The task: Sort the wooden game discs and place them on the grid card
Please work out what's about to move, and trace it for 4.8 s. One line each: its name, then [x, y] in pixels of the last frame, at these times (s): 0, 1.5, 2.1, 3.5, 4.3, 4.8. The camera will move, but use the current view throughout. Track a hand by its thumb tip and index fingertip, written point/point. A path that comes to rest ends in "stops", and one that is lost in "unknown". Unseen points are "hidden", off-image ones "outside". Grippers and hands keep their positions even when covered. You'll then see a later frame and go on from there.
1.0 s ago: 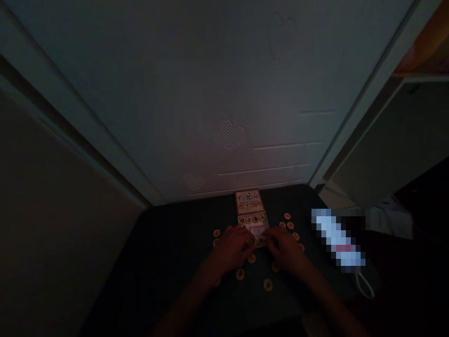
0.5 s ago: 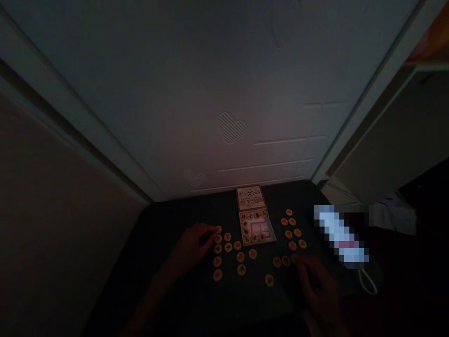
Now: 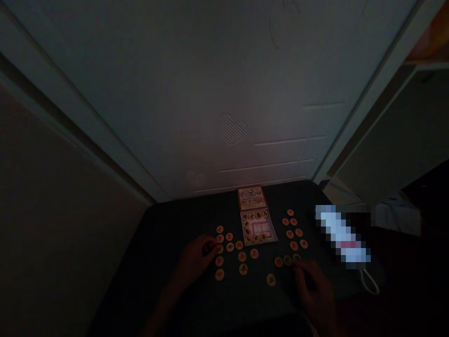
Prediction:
round wooden game disc: [220, 250] [220, 247] [225, 248] [247, 211] hidden hidden
left hand: [219, 246]/[217, 247] [220, 251]/[222, 244] [224, 249]/[228, 241] [248, 215]/[247, 211] [265, 223]/[264, 219] [262, 222]/[265, 220]

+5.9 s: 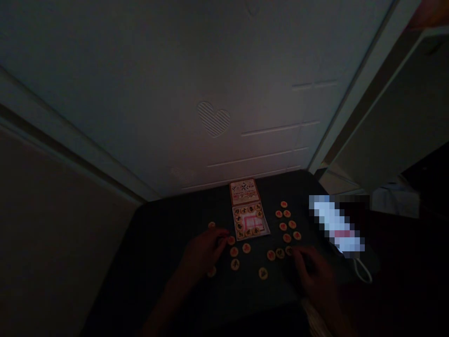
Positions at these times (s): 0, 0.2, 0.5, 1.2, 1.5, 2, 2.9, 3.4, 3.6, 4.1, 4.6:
round wooden game disc: [222, 244] [222, 244] [222, 244] [222, 245] [225, 248] [245, 253] [241, 249] [244, 251] [246, 252] [245, 254] [252, 222]
left hand: [226, 240]/[229, 236] [222, 247]/[226, 241] [217, 253]/[222, 244] [221, 250]/[223, 247] [225, 255]/[226, 245] [246, 260]/[248, 251] [242, 248]/[242, 246] [242, 249]/[241, 248] [245, 252]/[242, 251] [249, 254]/[245, 251] [251, 224]/[253, 219]
right hand: [296, 255]/[292, 252] [292, 240]/[287, 233] [267, 233]/[262, 230] [272, 235]/[267, 235] [267, 239]/[263, 237] [248, 253]/[251, 254] [249, 256]/[243, 253] [250, 258]/[244, 250] [250, 260]/[245, 249] [257, 263]/[251, 253] [283, 257]/[278, 251]

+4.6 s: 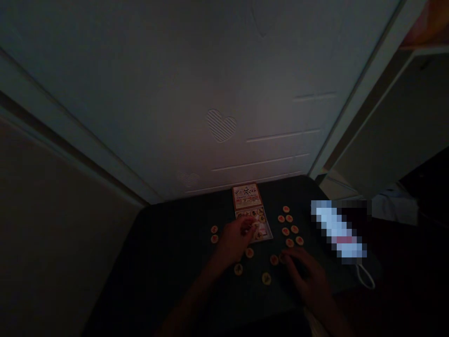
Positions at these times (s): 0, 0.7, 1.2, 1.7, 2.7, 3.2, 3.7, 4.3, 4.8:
left hand: [256, 228]/[257, 223] [262, 226]/[263, 225] [263, 231]/[264, 225] [252, 225]/[257, 223] [237, 233]/[248, 228] [237, 232]/[248, 225] [199, 262]/[205, 255] [198, 276]/[199, 274] [197, 276]/[199, 274]
right hand: [287, 261]/[282, 255] [291, 265]/[287, 260] [292, 265]/[287, 261] [292, 265]/[287, 261] [292, 265]/[288, 260] [292, 265]/[288, 260] [289, 276]/[285, 274] [281, 281]/[282, 290] [301, 274]/[299, 272]

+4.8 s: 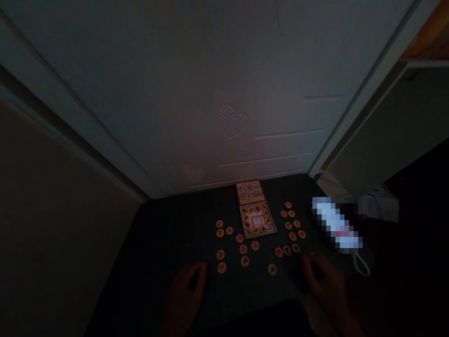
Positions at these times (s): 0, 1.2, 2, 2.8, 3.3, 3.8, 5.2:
square grid card tray: [257, 219] [257, 219] [257, 219] [257, 219] [257, 220] [249, 213] [203, 241]
left hand: [205, 268]/[205, 267] [205, 269]/[205, 267] [205, 268]/[205, 267] [244, 217]/[240, 222] [246, 215]/[240, 221] [232, 209]/[230, 216] [181, 240]/[181, 248]
right hand: [305, 263]/[302, 262] [314, 263]/[313, 252] [315, 264]/[314, 253] [318, 262]/[315, 252] [318, 262]/[316, 252] [317, 262]/[315, 251] [274, 279]/[269, 272]

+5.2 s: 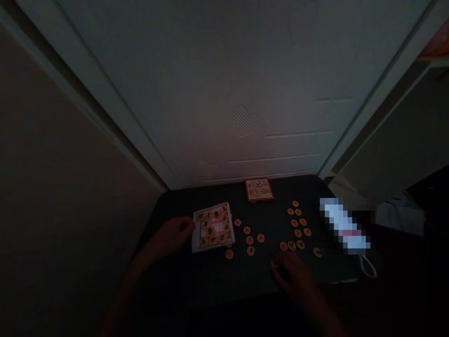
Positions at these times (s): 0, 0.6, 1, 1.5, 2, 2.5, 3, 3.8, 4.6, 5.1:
square grid card tray: [213, 227] [267, 219] [266, 214] stops
round wooden game disc: [274, 265] [298, 254] [305, 251] [299, 231] [275, 218] hidden hidden hidden hidden hidden
left hand: [195, 225]/[194, 232] [251, 213]/[248, 221] [253, 210]/[249, 217] [248, 204]/[241, 210] [226, 233]/[226, 232] [263, 234]/[264, 223] [270, 223]/[268, 216] [274, 232]/[277, 220] [271, 229]/[275, 227] [273, 219]/[273, 218]
right hand: [276, 269]/[272, 262] [301, 261]/[298, 251] [310, 259]/[307, 249] [305, 241]/[301, 231] [280, 222]/[274, 216] [288, 224]/[282, 219] [288, 224]/[282, 220] [287, 223]/[282, 217] [279, 224]/[274, 221] [277, 222]/[273, 216]

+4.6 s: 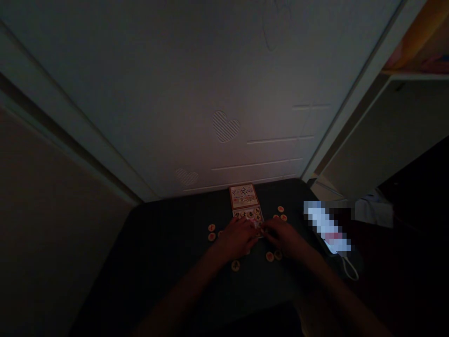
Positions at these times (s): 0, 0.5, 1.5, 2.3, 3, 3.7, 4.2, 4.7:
left hand: [257, 241]/[262, 237] [259, 230]/[260, 228] [265, 232]/[264, 231] [251, 224]/[257, 223] [248, 222]/[254, 220] [243, 218]/[242, 212] [241, 222]/[241, 215] [241, 225]/[238, 217]
right hand: [266, 233]/[260, 231] [264, 232]/[259, 226] [275, 232]/[271, 226] [273, 226]/[262, 220] [264, 222]/[257, 215] [256, 216]/[253, 208] [257, 222]/[255, 209] [259, 225]/[257, 210]

